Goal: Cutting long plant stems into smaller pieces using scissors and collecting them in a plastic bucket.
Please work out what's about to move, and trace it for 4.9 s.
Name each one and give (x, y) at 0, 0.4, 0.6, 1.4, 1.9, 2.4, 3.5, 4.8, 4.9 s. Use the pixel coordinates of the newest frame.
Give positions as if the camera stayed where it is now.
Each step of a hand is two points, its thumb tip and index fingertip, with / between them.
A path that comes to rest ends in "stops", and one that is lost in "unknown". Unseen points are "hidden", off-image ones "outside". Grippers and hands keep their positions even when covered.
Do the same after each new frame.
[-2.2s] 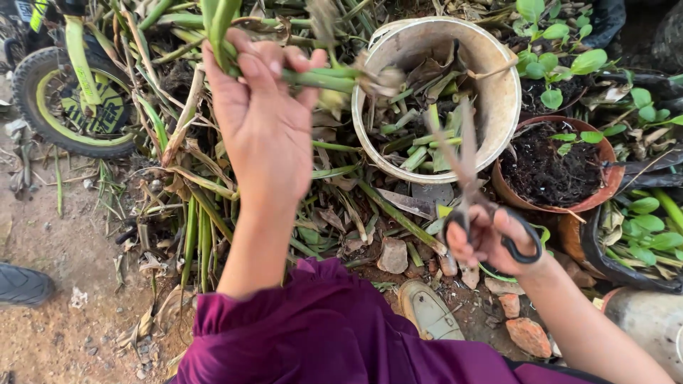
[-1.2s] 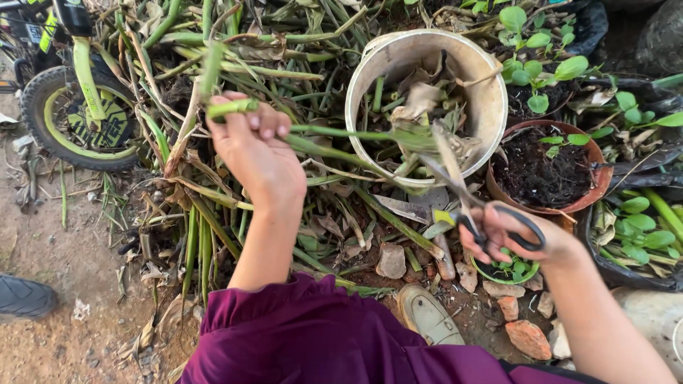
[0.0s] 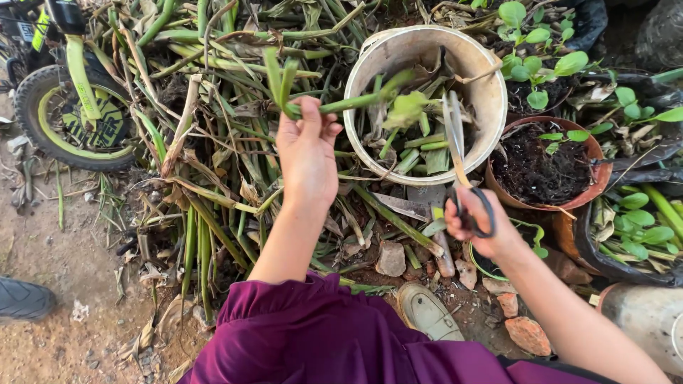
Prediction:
black-handled metal scissors: (461, 176) (452, 172) (453, 164) (439, 190) (446, 177) (439, 198) (472, 181) (464, 188) (457, 190)
bunch of green stems with wilted leaves: (336, 105) (391, 134) (392, 133) (378, 120) (397, 142) (372, 133) hidden hidden hidden
left hand: (302, 102)/(311, 103) (367, 127)/(376, 129) (361, 129)/(367, 132) (371, 123)/(374, 121) (390, 140)/(396, 138) (374, 134)/(372, 130) (379, 156)/(360, 145) (273, 181)/(261, 171) (220, 163)/(215, 149)
right hand: (461, 189)/(454, 214) (477, 194)/(436, 211) (459, 182)/(450, 205) (445, 218)/(419, 219) (438, 189)/(444, 211) (432, 220)/(426, 229) (465, 189)/(459, 212) (463, 205)/(453, 223) (457, 209)/(447, 225)

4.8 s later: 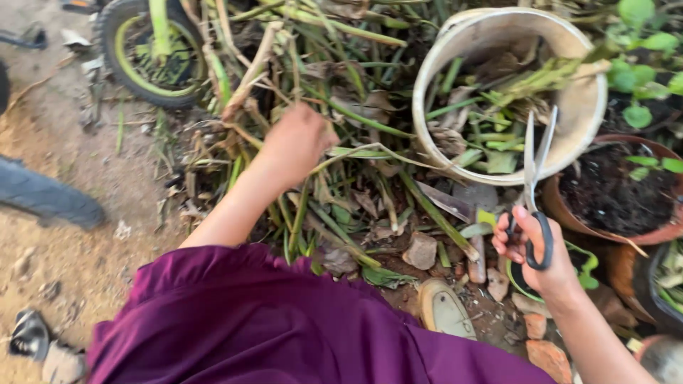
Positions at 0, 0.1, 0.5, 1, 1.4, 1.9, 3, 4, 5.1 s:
black-handled metal scissors: (530, 192) (521, 193) (511, 191) (513, 188) (530, 186) (519, 194) (498, 188) (517, 178) (525, 177)
pale green stem bunch with dry stalks: (239, 98) (239, 98) (239, 95) (253, 84) (125, 15) (313, 108) (358, 74) (430, 90) (453, 118)
left hand: (330, 141)/(320, 128) (283, 111)/(282, 96) (231, 151)/(226, 99) (261, 120)/(236, 91) (131, 11)/(134, 12) (327, 99)/(328, 99) (399, 76)/(394, 66) (474, 102)/(471, 90) (488, 120)/(488, 120)
right hand: (524, 209)/(506, 225) (516, 212)/(498, 226) (506, 212)/(491, 226) (503, 209)/(489, 226) (518, 206)/(500, 224) (512, 213)/(493, 228) (497, 226)/(477, 223) (506, 203)/(495, 213) (511, 191)/(509, 213)

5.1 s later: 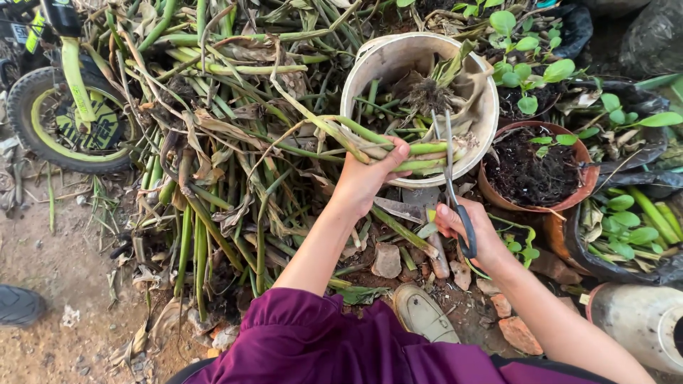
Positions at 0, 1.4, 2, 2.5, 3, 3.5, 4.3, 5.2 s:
black-handled metal scissors: (450, 190) (441, 196) (444, 189) (438, 191) (438, 189) (441, 203) (434, 179) (476, 180)
pale green stem bunch with dry stalks: (376, 149) (381, 148) (385, 150) (377, 152) (374, 149) (354, 123) (382, 136) (355, 146)
left hand: (404, 148)/(405, 147) (417, 143)/(414, 145) (423, 146)/(412, 145) (397, 136)/(398, 147) (397, 129)/(402, 149) (387, 121)/(384, 125) (426, 150)/(406, 153) (357, 159)/(370, 148)
right hand: (441, 205)/(446, 224) (424, 222)/(423, 213) (426, 212)/(444, 215) (424, 215)/(442, 230) (426, 211)/(445, 230) (455, 222)/(442, 246) (435, 194)/(442, 220) (481, 203)/(469, 228)

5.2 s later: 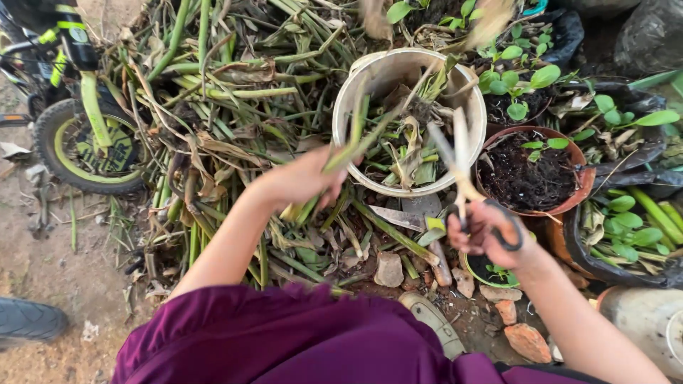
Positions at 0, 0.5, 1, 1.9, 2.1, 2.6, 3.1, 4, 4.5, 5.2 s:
black-handled metal scissors: (464, 183) (422, 216) (409, 180) (424, 202) (406, 200) (441, 187) (435, 191) (419, 202) stops
pale green stem bunch with dry stalks: (344, 158) (348, 181) (340, 206) (337, 161) (371, 168) (379, 150) (395, 180) (401, 178) (396, 173) (388, 183)
left hand: (346, 170)/(358, 159) (348, 192)/(345, 195) (333, 213)/(324, 214) (328, 171)/(326, 177) (367, 177)/(358, 178) (385, 163)/(364, 142) (403, 166)/(398, 168) (399, 168)/(391, 177) (388, 153)/(386, 173) (381, 156)/(384, 179)
right hand: (471, 206)/(461, 232) (435, 230)/(421, 251) (425, 199)/(404, 212) (427, 221)/(417, 237) (404, 230)/(402, 223) (438, 203)/(435, 221) (432, 208)/(440, 229) (415, 234)/(412, 230) (412, 236)/(404, 221) (406, 228)/(424, 240)

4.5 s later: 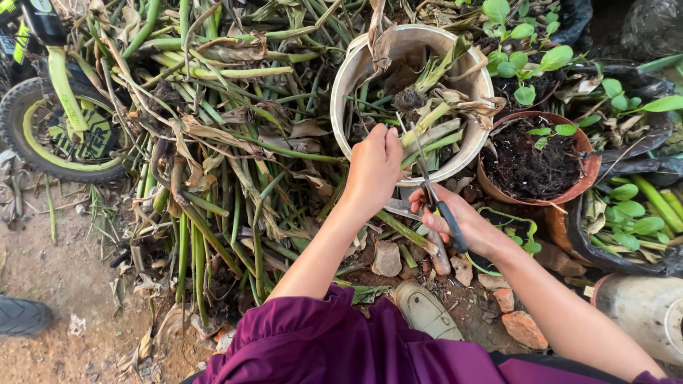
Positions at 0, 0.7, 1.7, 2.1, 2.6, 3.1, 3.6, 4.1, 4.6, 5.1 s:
black-handled metal scissors: (428, 183) (423, 184) (528, 169) (525, 164) (511, 156) (498, 158) (491, 165) (481, 172) (465, 183) (467, 179)
pale green stem bunch with dry stalks: (406, 151) (396, 162) hidden hidden hidden hidden hidden hidden hidden hidden
dry brown stem with withered leaf: hidden hidden hidden hidden hidden (56, 120) (56, 120) (56, 120) (56, 120) (91, 123)
left hand: (398, 129)/(394, 151) (389, 133)/(391, 158) (475, 134)/(451, 56) (413, 102)/(409, 88) (267, 73)/(270, 46) (149, 97)/(131, 107) (148, 124)/(135, 115) (92, 199)/(58, 170) (126, 137)/(165, 148) (150, 84)/(177, 101)
right hand: (422, 219)/(412, 202) (414, 209)/(432, 222) (511, 189)/(511, 208) (506, 188)/(507, 205) (496, 182)/(495, 190) (485, 187)/(488, 203) (480, 192)/(481, 206) (472, 199)/(473, 211) (457, 211)/(463, 224) (459, 209)/(463, 222)

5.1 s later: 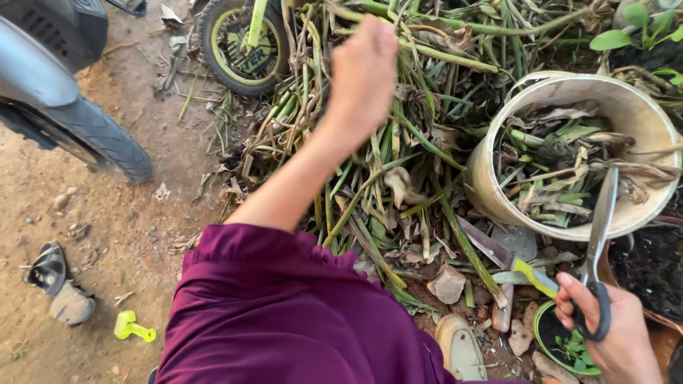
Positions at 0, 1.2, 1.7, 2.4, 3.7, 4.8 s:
black-handled metal scissors: (593, 256) outside (625, 238) (580, 202) (607, 207) (546, 238)
dry brown stem with withered leaf: (368, 23) (650, 179) (604, 210) (568, 215) (646, 122) (545, 186)
left hand: (387, 24)/(390, 48) (615, 189)/(610, 203) (626, 260)/(583, 214) (532, 186)/(523, 128) (533, 156)/(529, 167) (524, 204)/(527, 214)
right hand: (566, 280)/(562, 295) (649, 282)/(645, 224) (553, 289)/(558, 255) (547, 242)/(550, 237) (616, 245)/(551, 218) (537, 259)/(528, 272)

